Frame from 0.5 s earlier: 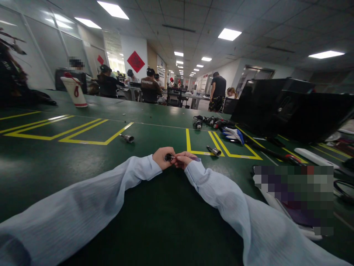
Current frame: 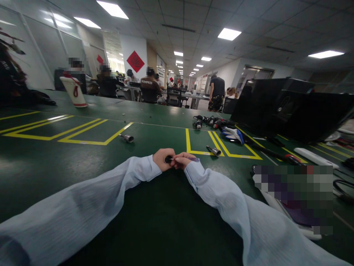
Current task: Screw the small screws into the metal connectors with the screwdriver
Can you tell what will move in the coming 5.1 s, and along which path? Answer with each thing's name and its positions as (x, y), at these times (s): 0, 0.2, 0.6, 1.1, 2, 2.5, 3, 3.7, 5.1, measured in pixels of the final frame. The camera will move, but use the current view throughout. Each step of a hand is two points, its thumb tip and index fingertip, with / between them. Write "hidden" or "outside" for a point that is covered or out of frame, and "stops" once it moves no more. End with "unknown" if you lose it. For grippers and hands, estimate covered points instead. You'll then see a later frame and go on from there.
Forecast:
small purple-handled screwdriver: (187, 159) (187, 159) (188, 162) (185, 165) (179, 165) (180, 166) (180, 166) (178, 166) (173, 168)
cylindrical metal connector: (169, 159) (168, 158) (166, 154) (161, 147) (171, 164) (173, 161) (139, 156) (115, 143) hidden
left hand: (174, 163)/(172, 163) (175, 163)/(173, 162) (176, 158)/(171, 157) (173, 146)/(168, 148) (176, 155)/(179, 156) (176, 164)/(180, 156) (139, 160)/(144, 153) (119, 145)/(118, 134) (175, 153)/(178, 150)
right hand: (175, 159)/(175, 159) (176, 159)/(175, 158) (178, 157)/(178, 159) (175, 159)/(173, 160) (169, 169)/(173, 159) unknown

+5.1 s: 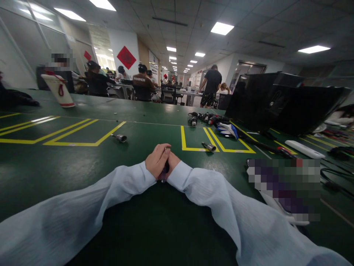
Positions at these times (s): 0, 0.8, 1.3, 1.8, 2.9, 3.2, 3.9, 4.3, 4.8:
small purple-handled screwdriver: (166, 167) (191, 148) (178, 165) (180, 165) (178, 170) stops
cylindrical metal connector: hidden (190, 143) (177, 132) stops
cylindrical metal connector: (120, 138) (122, 138) (149, 157) (155, 172) (155, 175) (154, 174) (154, 174) (153, 173) (152, 172)
left hand: (167, 152)/(171, 148) (129, 139)/(125, 133) (154, 163)/(151, 156) (164, 176)/(160, 175) (160, 176)/(159, 179) (159, 174)/(159, 177) stops
right hand: (159, 175)/(155, 157) (192, 146)/(193, 143) (175, 152)/(171, 168) (170, 165)/(172, 166) (165, 170)/(166, 171) (165, 171)/(165, 170) (164, 171)/(164, 171) (167, 169)/(168, 169) (164, 170)/(166, 171)

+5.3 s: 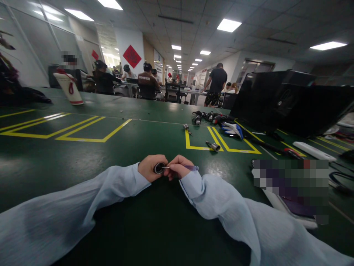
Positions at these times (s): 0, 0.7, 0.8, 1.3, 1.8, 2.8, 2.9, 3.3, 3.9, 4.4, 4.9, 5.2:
small purple-handled screwdriver: (184, 168) (183, 164) (183, 164) (183, 165) (183, 176) (183, 167) (183, 166) (183, 169) (183, 166) (183, 168) (184, 167) (185, 170)

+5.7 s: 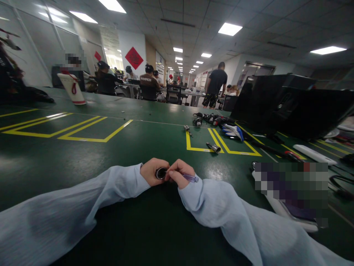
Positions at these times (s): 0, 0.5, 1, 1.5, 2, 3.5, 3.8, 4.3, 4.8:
small purple-handled screwdriver: (184, 176) (184, 170) (184, 170) (183, 174) (184, 169) (174, 175) (193, 151) (204, 150) (177, 166)
cylindrical metal connector: (161, 174) (160, 173) (159, 170) (159, 175) (159, 175) (162, 167) (186, 143) (202, 144) (204, 145)
left hand: (168, 179)/(164, 179) (169, 179)/(166, 180) (167, 174)/(164, 173) (165, 181)/(163, 181) (164, 182)/(165, 181) (167, 173)/(174, 154) (168, 166)/(169, 148) (168, 169)/(172, 158) (165, 165)/(173, 156)
right hand: (170, 173)/(169, 174) (173, 171)/(173, 171) (172, 169)/(173, 170) (168, 171)/(169, 172) (172, 170)/(173, 171) (164, 171)/(168, 169) (188, 147)/(189, 148) (206, 145)/(205, 145) (173, 160)/(171, 160)

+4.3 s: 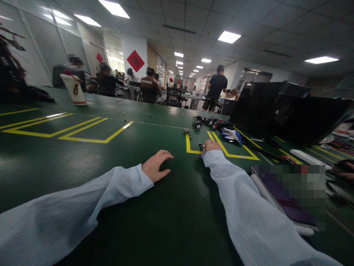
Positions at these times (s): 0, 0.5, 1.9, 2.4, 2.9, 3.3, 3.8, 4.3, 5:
small purple-handled screwdriver: (204, 152) (177, 167) (177, 145) (170, 166) (180, 170) (182, 172) (182, 173) (192, 168) (190, 168)
cylindrical metal connector: (187, 132) (187, 132) (176, 137) (156, 152) (159, 159) (154, 158) (162, 157) (163, 157) (158, 162)
left hand: (169, 170)/(174, 159) (166, 166)/(175, 157) (166, 156)/(166, 151) (158, 154)/(157, 151) (160, 166)/(165, 151) (165, 173)/(171, 174) (169, 175)/(172, 182) (160, 173)/(169, 179) (162, 169)/(162, 158)
right hand: (206, 147)/(205, 147) (173, 162)/(172, 161) (176, 141)/(177, 139) (158, 169)/(161, 165) (168, 167)/(169, 168) (172, 170)/(171, 170) (172, 169)/(171, 170) (181, 158)/(175, 169) (179, 164)/(175, 169)

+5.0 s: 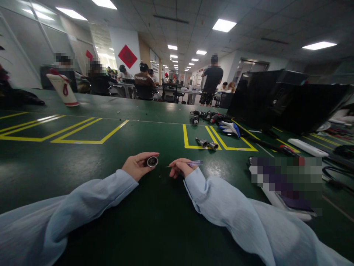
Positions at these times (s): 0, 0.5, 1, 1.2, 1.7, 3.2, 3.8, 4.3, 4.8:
small purple-handled screwdriver: (187, 165) (180, 169) (181, 167) (181, 169) (179, 170) (180, 175) (175, 191) (177, 186) (176, 181)
cylindrical metal connector: (152, 161) (157, 166) (158, 168) (158, 169) (159, 169) (152, 171) (153, 173) (151, 176) (150, 176)
left hand: (158, 168)/(159, 156) (161, 172)/(164, 162) (160, 173)/(164, 165) (158, 172)/(164, 165) (158, 171)/(164, 165) (156, 176)/(156, 162) (155, 178)/(157, 165) (154, 181)/(157, 169) (150, 182)/(158, 172)
right hand: (175, 161)/(172, 166) (168, 168)/(168, 168) (168, 168)/(169, 169) (169, 170)/(169, 170) (167, 169)/(168, 170) (168, 178)/(169, 181) (163, 186)/(160, 189) (164, 183)/(162, 188) (161, 181)/(161, 183)

